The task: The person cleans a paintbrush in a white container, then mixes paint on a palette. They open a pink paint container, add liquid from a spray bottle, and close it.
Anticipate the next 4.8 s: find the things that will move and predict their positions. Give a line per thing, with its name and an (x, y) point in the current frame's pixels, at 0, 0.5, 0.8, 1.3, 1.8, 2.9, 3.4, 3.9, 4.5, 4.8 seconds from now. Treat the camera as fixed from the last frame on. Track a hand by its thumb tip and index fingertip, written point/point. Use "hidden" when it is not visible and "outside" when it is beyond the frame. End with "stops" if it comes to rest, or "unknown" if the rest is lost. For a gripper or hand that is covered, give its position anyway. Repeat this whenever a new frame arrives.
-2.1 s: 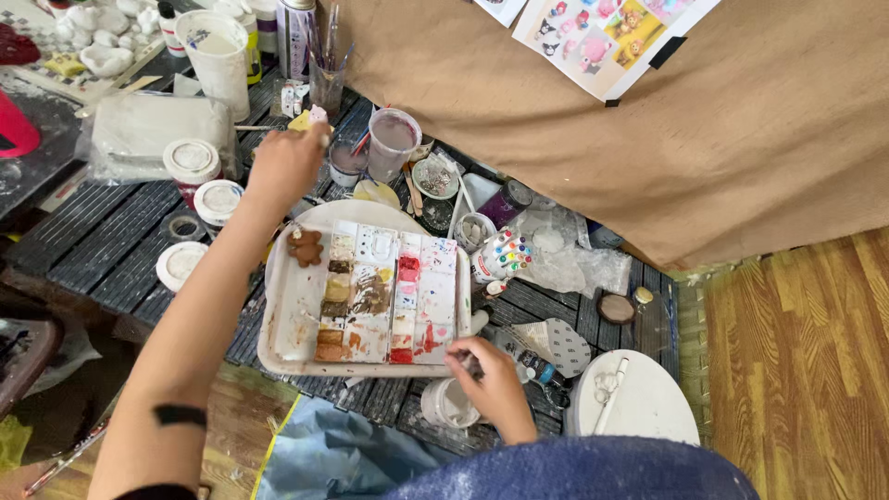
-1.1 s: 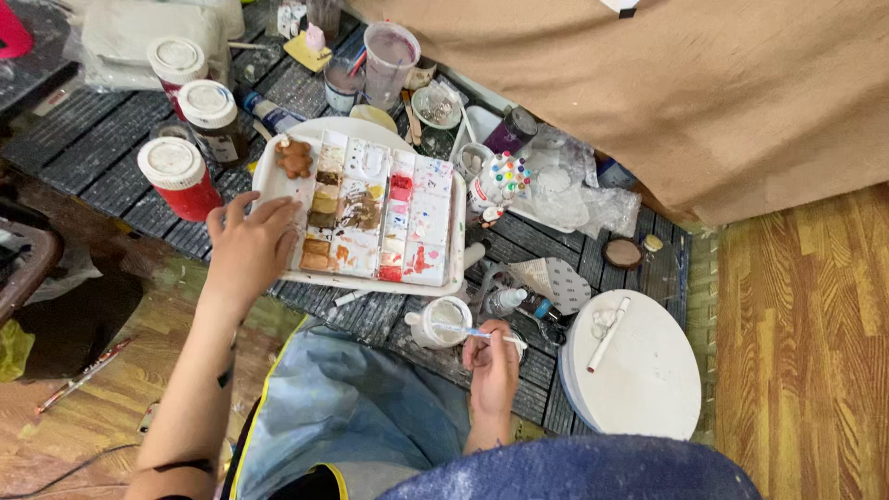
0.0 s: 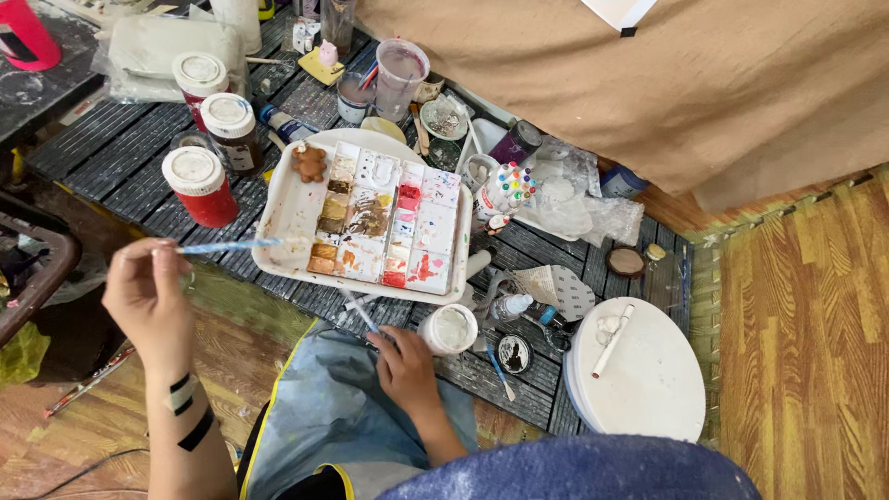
blue paintbrush with white tip: (229, 246) (287, 258) (301, 263) (385, 286) (403, 287) (402, 281) (398, 279) (400, 288) (409, 297) (412, 300)
thin blue paintbrush: (361, 312) (366, 315) (366, 315) (378, 325) stops
left hand: (169, 248)/(172, 248) (230, 258)/(234, 256) (245, 266)/(251, 266) (329, 288)/(332, 284) (352, 296)/(350, 289) (355, 307)/(354, 299) (351, 304)/(351, 294) (354, 309)/(354, 300) (362, 325)/(364, 314) (369, 330)/(366, 328)
right hand: (383, 355)/(373, 335) (377, 328)/(378, 309) (368, 329)/(373, 320) (430, 303)/(422, 291) (438, 293)/(435, 289) (433, 299)/(434, 294) (395, 322)/(397, 316) (435, 295)/(434, 285) (443, 290)/(443, 287) (441, 290)/(442, 287)

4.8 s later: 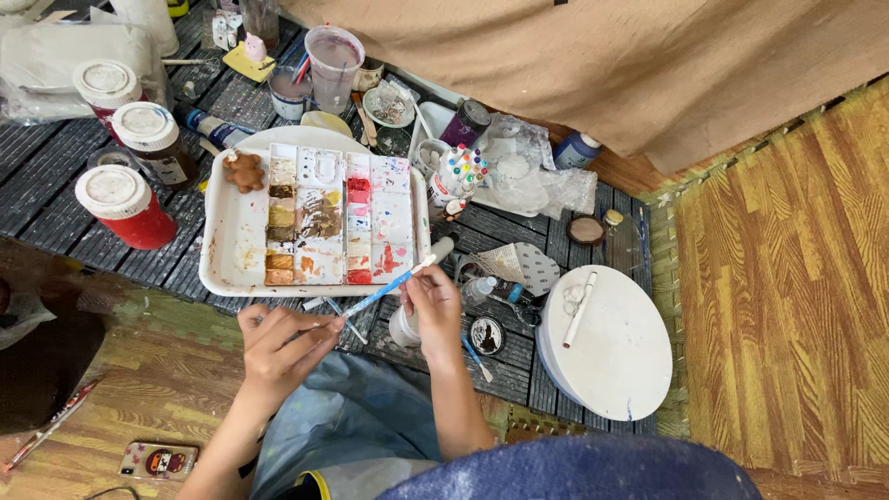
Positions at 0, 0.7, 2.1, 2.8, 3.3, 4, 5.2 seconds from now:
blue paintbrush with white tip: (379, 293) (344, 281) (350, 289) (376, 304) (378, 302) (370, 303) (367, 291)
left hand: (338, 329)/(334, 327) (307, 313)/(301, 314) (313, 320)/(307, 319) (344, 340)/(343, 328) (345, 338)/(341, 327) (335, 337)/(332, 329) (331, 321)/(336, 309)
right hand: (409, 279)/(409, 276) (381, 306)/(376, 321) (392, 296)/(385, 301) (407, 289)/(407, 284) (407, 289)/(407, 283) (400, 288)/(401, 284) (410, 285)/(406, 287)

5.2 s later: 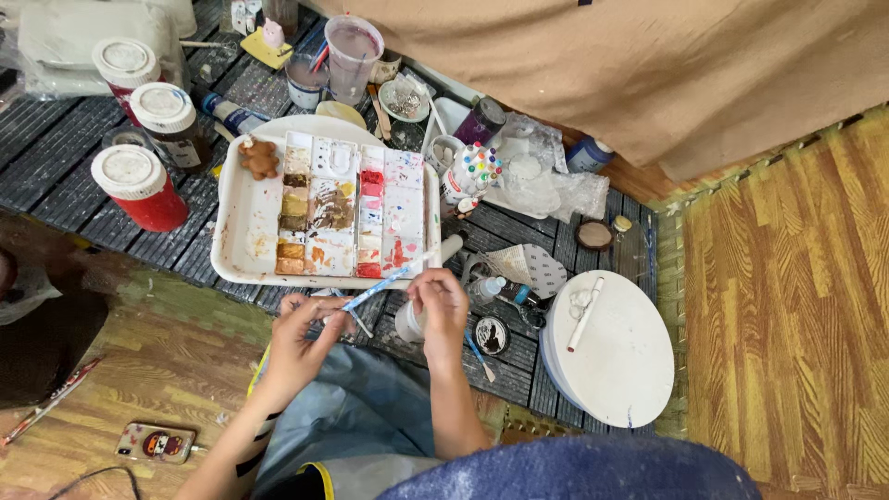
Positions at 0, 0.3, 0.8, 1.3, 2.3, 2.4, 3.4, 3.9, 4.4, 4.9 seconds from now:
blue paintbrush with white tip: (378, 287) (371, 271) (384, 280) (385, 292) (361, 263) (357, 264) (372, 280) (375, 282) (371, 279) (342, 261)
left hand: (342, 315)/(347, 304) (335, 307)/(347, 296) (348, 315)/(352, 304) (355, 329)/(357, 314) (327, 305)/(345, 305) (326, 304)/(344, 305) (348, 321)/(348, 310) (356, 327)/(354, 315) (352, 326)/(349, 312) (317, 307)/(325, 298)
right hand: (421, 283)/(417, 285) (412, 282)/(404, 290) (409, 272)/(410, 262) (409, 280)/(411, 272) (408, 281)/(405, 294) (394, 278)/(393, 290) (387, 275)/(392, 267) (387, 277)/(394, 263) (375, 289)/(379, 279) (379, 304)/(384, 302)

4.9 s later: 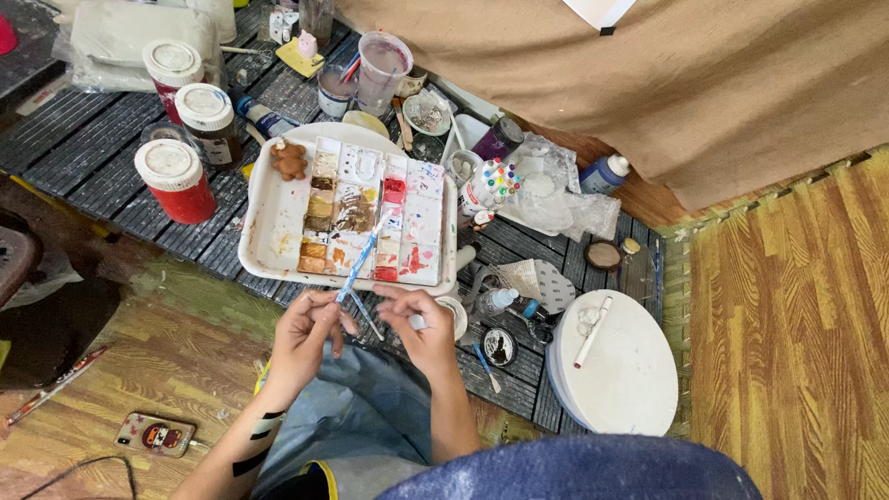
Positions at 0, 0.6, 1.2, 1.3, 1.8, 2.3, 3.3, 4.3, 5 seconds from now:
blue paintbrush with white tip: (358, 264) (387, 289) (387, 291) (389, 292) (383, 295) (395, 298) (405, 307) (407, 319) (396, 302)
left hand: (331, 308)/(339, 299) (362, 327)/(362, 319) (367, 330)/(366, 319) (366, 329)/(366, 319) (364, 324)/(364, 314) (368, 328)/(364, 320) (377, 334)/(373, 333) (381, 345)/(388, 328) (365, 329)/(381, 325)
right hand: (392, 309)/(397, 307) (383, 307)/(399, 285) (382, 316)/(394, 306) (385, 314)/(398, 311) (412, 298)/(415, 282) (414, 297)/(420, 284) (412, 309)/(424, 305) (429, 305)/(425, 301) (410, 317)/(408, 320)

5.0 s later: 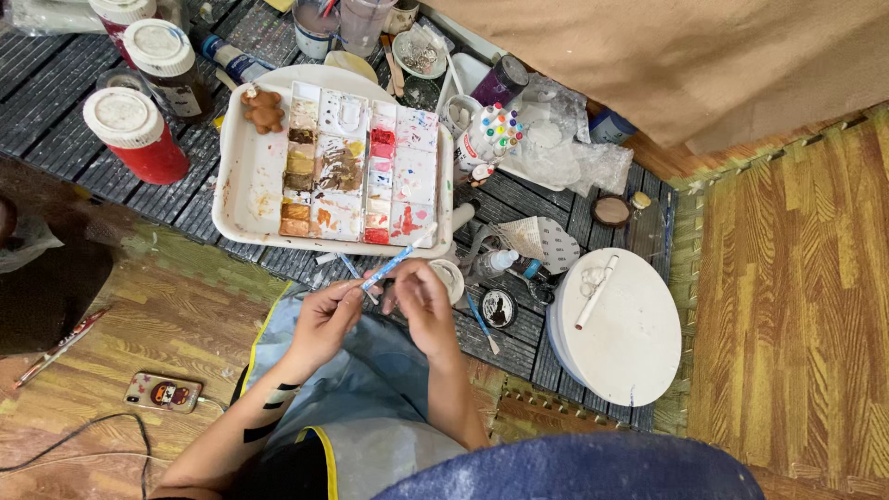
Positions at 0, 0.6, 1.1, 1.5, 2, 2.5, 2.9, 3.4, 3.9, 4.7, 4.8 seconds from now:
blue paintbrush with white tip: (389, 265) (386, 266) (392, 274) (381, 262) (395, 271) (402, 281) (399, 280) (357, 254) (445, 296) (497, 328) (495, 327)
small white container: (443, 282) (443, 282) (443, 282) (443, 282) (443, 282) (443, 282) (443, 282) (443, 282) (443, 282) (462, 269) (461, 269)
left hand: (358, 294)/(375, 289) (362, 298)/(379, 291) (374, 313)/(375, 318) (355, 298)/(378, 297) (358, 298)/(381, 312) (369, 309)/(384, 305) (369, 309)/(380, 302) (337, 282)/(342, 267) (390, 361)/(396, 324) (444, 318)/(438, 258) (443, 318)/(436, 258)
right hand: (403, 281)/(401, 284) (407, 270)/(410, 250) (405, 272)/(409, 266) (423, 278)/(430, 284) (428, 272)/(421, 263) (435, 271)/(439, 262) (432, 272)/(434, 261) (437, 296)/(443, 291) (422, 325)/(422, 306) (511, 338)/(517, 334) (509, 339)/(515, 333)

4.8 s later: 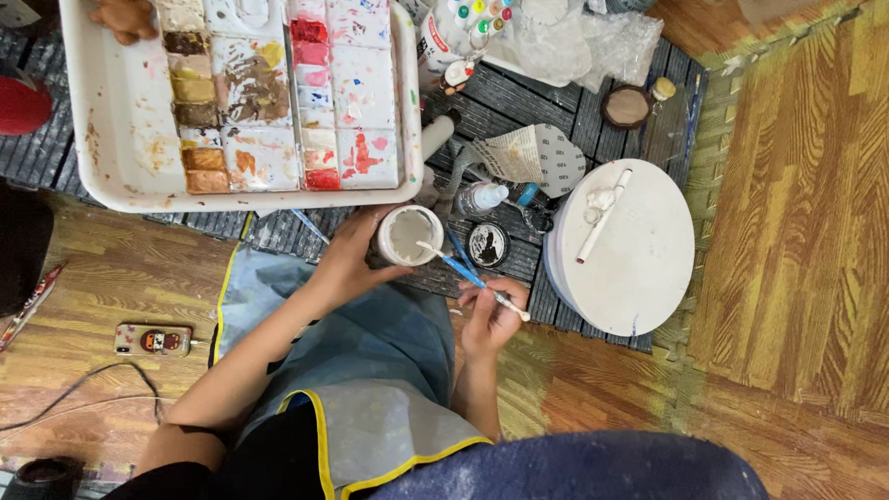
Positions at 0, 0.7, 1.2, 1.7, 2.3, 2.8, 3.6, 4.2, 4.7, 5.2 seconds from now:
blue paintbrush with white tip: (469, 278) (467, 274) (431, 260) (431, 261) (416, 245) (423, 260) (433, 253) (289, 224) (278, 225) (281, 225)
left hand: (408, 273)/(391, 203) (391, 254)/(389, 200) (390, 253)/(387, 201) (390, 254)/(385, 201) (391, 254)/(383, 200) (389, 255)/(382, 201) (405, 268)/(384, 206) (238, 256)/(227, 243) (185, 232)/(160, 213) (194, 231)/(169, 218)
right hand: (486, 291)/(494, 283) (497, 295)/(490, 285) (442, 284)/(446, 281) (440, 284)/(441, 279) (415, 276)/(419, 267) (451, 267)/(443, 263) (479, 274)/(463, 269) (338, 258)/(326, 237) (324, 254)/(313, 234) (324, 254)/(315, 234)

